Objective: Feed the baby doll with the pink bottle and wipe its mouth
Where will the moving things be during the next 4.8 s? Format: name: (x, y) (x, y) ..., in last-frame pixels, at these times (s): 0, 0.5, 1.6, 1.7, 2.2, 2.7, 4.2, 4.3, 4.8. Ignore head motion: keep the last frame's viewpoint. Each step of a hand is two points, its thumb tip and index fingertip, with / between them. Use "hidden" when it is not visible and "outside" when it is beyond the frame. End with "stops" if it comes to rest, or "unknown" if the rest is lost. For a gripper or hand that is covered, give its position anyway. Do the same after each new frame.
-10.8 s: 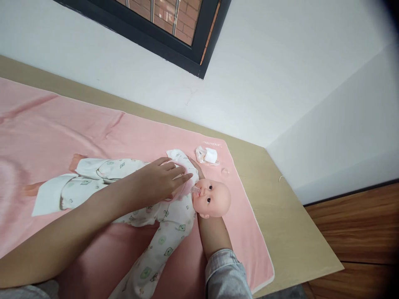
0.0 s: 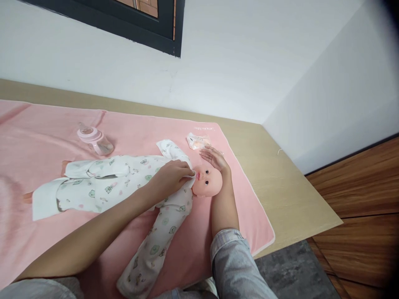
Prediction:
white wipe: (191, 178) (191, 175) (196, 175) (196, 176) (195, 174) (193, 181) (193, 172) stops
left hand: (186, 176)/(192, 179) (187, 173)/(192, 174) (189, 173)/(198, 176) (189, 174)/(199, 178) (187, 172)/(196, 176) (187, 179)/(195, 183) (189, 173)/(196, 171) stops

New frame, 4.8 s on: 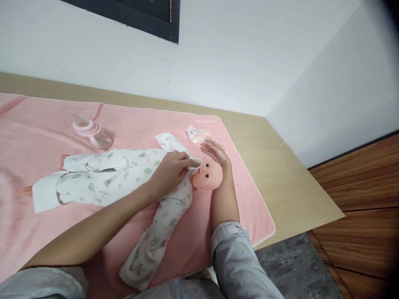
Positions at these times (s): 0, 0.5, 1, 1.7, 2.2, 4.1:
pink baby bottle: (92, 133) (92, 133) (92, 133) (92, 133) (92, 133) (97, 124)
white wipe: (195, 164) (196, 167) (194, 163) (170, 146) (206, 134) (200, 133)
left hand: (185, 165)/(198, 166) (187, 167)/(199, 170) (184, 165)/(197, 165) (165, 144)/(172, 145) (59, 103)/(64, 95) (104, 127)/(89, 110)
right hand: (207, 143)/(207, 141) (207, 143)/(206, 140) (208, 142)/(206, 140) (177, 152)/(169, 155) (209, 134)/(205, 132) (220, 145)/(230, 138)

